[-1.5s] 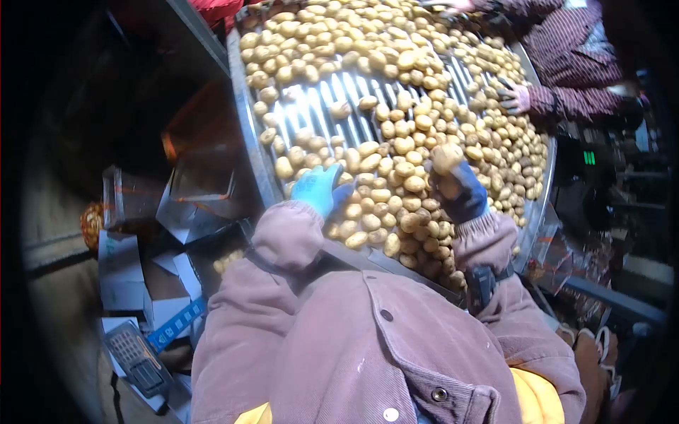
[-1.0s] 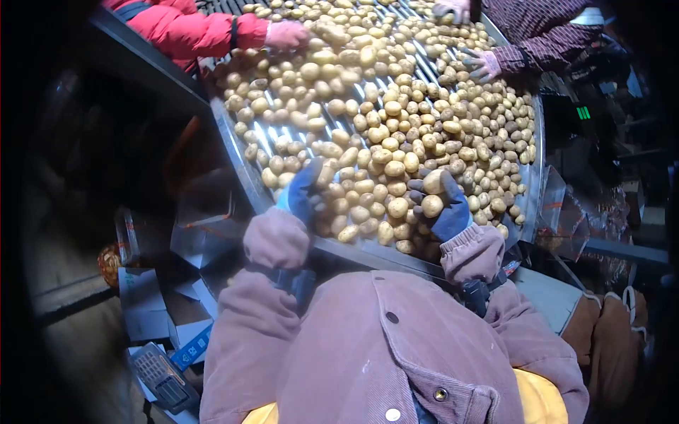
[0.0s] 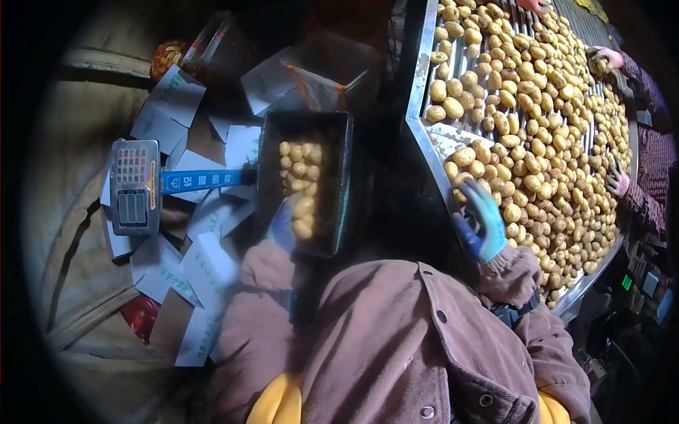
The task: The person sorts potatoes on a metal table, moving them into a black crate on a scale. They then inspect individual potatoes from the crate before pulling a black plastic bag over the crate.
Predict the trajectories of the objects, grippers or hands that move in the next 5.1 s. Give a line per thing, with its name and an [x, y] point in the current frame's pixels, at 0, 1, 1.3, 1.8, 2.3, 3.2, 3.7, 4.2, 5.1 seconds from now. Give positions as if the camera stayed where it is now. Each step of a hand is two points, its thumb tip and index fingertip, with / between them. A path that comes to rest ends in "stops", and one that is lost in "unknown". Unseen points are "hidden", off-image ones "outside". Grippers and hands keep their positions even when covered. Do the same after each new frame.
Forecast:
left hand: [297, 199]/[304, 193] [370, 155]/[370, 139] [500, 220]/[522, 217] [531, 214]/[531, 211] [510, 235]/[514, 229] [523, 246]/[528, 234] [518, 243]/[527, 230] [505, 235]/[509, 216] [527, 243]/[540, 232]
right hand: [459, 218]/[465, 187] [534, 299]/[543, 293] [516, 297]/[528, 286] [545, 271]/[557, 261] [524, 314]/[533, 306] [545, 313]/[556, 308] [561, 274]/[572, 263] [557, 278]/[569, 264] [584, 237]/[587, 229]

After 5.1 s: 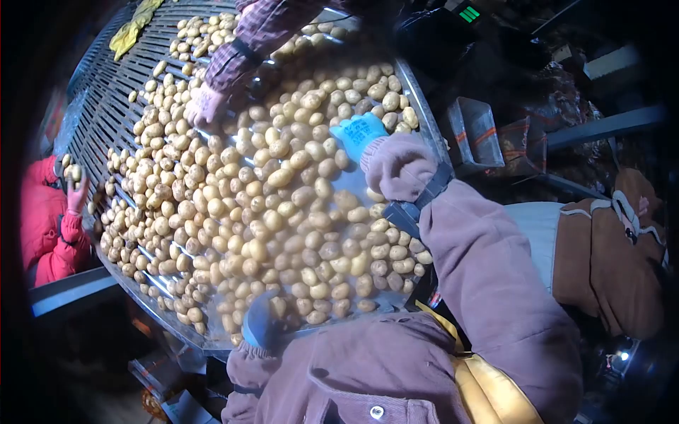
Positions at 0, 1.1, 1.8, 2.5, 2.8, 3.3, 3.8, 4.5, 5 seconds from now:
small yellow potato: [339, 127] [452, 144] hidden hidden hidden hidden hidden hidden hidden
handful of yellow potatoes: hidden hidden [274, 308] [235, 350] [245, 346] [243, 347] [250, 365] [269, 373] [246, 395]
left hand: [293, 315]/[285, 296] [283, 301]/[287, 290] [290, 317]/[280, 296] [221, 331]/[232, 319] [237, 334]/[247, 325] [231, 336]/[237, 319] [234, 344]/[248, 330] [245, 358]/[269, 345] [244, 390]/[246, 389]
right hand: [348, 148]/[340, 139] [459, 142]/[445, 147] [299, 251]/[287, 225] [396, 294]/[390, 272] [300, 326]/[279, 321] [381, 293]/[366, 276] [342, 281]/[325, 267] [285, 328]/[274, 313] [252, 287]/[227, 274]

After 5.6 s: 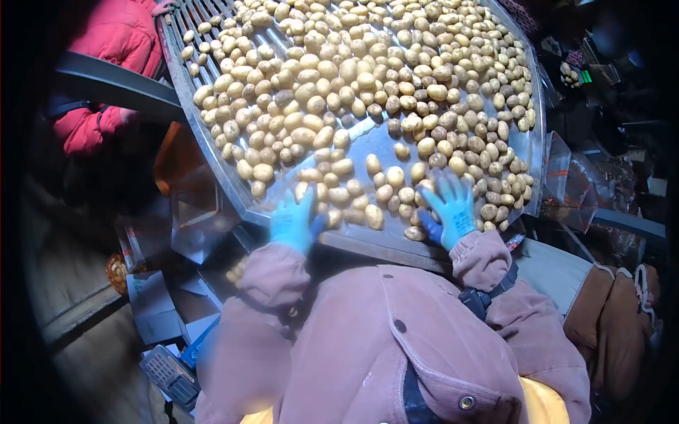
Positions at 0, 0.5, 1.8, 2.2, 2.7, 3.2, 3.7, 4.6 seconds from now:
small yellow potato: hidden hidden hidden hidden [391, 189] [403, 187] [460, 194] [466, 202]
left hand: [323, 218]/[311, 188] [394, 194]/[382, 172] [355, 121]/[348, 105] [247, 148]/[271, 144] [302, 167]/[293, 167] [346, 175]/[340, 148] [337, 206]/[339, 186] [285, 166]/[283, 158]
right hand: [423, 212]/[421, 191] [412, 214]/[411, 191] [424, 216]/[412, 196] [412, 186]/[404, 175] [385, 175]/[384, 181] [409, 166]/[394, 171] [465, 174]/[455, 181] [469, 182]/[461, 189]

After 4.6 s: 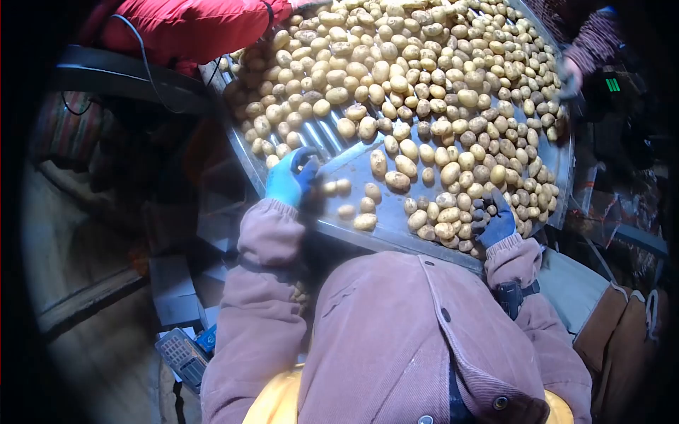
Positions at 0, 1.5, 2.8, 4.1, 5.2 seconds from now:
small yellow potato: [491, 210] [480, 210] [526, 288] [517, 280] hidden
round yellow potato: hidden [429, 165] [592, 200] hidden hidden
left hand: [315, 165]/[313, 156] [440, 170]/[436, 160] [603, 182]/[596, 182] [526, 165]/[529, 138] [486, 235]/[502, 221]
right hand: [495, 190]/[487, 197] [488, 183]/[469, 192] [541, 272]/[534, 267] [529, 263]/[521, 263] [517, 238]/[524, 220]

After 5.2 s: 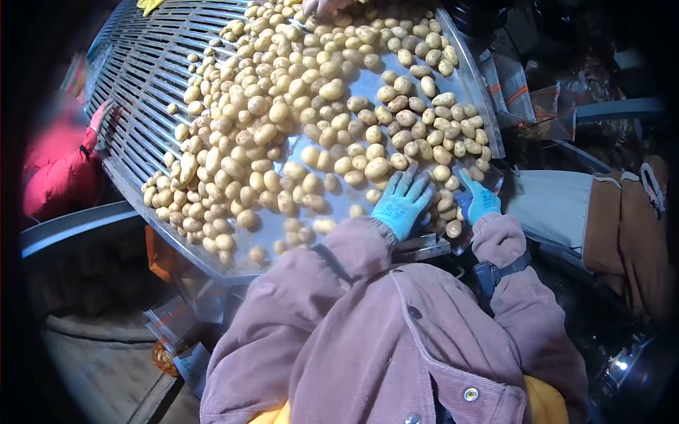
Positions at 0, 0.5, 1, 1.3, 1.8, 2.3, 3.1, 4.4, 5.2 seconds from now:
large yellow potato: hidden [374, 169] [359, 206] [257, 302] hidden hidden hidden hidden hidden
left hand: [417, 210]/[427, 187] [302, 249]/[282, 227] [324, 212]/[339, 201] [243, 284]/[253, 278] [250, 326]/[251, 324] [320, 187]/[301, 155] [402, 164]/[397, 127] [439, 105]/[437, 78] [423, 125]/[427, 97]
right hand: [458, 192]/[458, 170] [381, 186]/[371, 160] [369, 225]/[357, 195] [396, 149]/[394, 131] [391, 157]/[381, 147] [422, 186]/[415, 165] [448, 199]/[450, 187] [459, 189]/[453, 183] [533, 124]/[526, 115]

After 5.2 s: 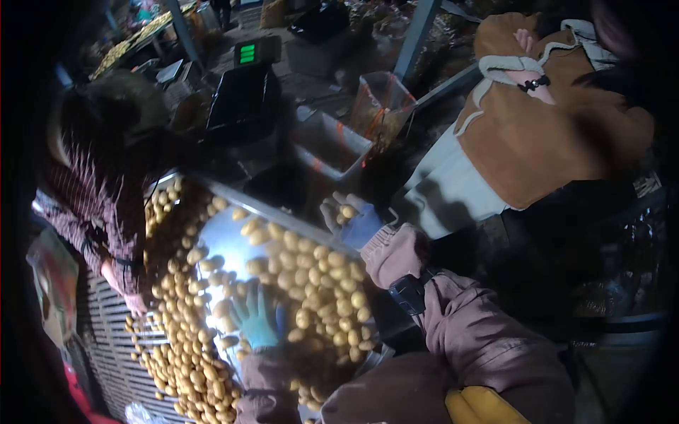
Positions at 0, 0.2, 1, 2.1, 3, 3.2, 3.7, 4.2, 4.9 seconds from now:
small yellow potato: [346, 213] [363, 176] hidden hidden hidden hidden hidden hidden hidden
left hand: [281, 307]/[261, 288] [280, 306]/[260, 289] [279, 305]/[258, 290] [297, 402]/[289, 387] [321, 374]/[314, 359] [292, 402]/[270, 391] [227, 386]/[200, 384] [273, 386]/[254, 379] unknown
right hand: [351, 194]/[338, 194] [372, 152]/[362, 151] [255, 279]/[239, 264] [318, 366]/[296, 356] [268, 308]/[251, 288] [248, 346]/[226, 329] [304, 324]/[280, 321] [207, 391]/[192, 384] [211, 366]/[195, 363]

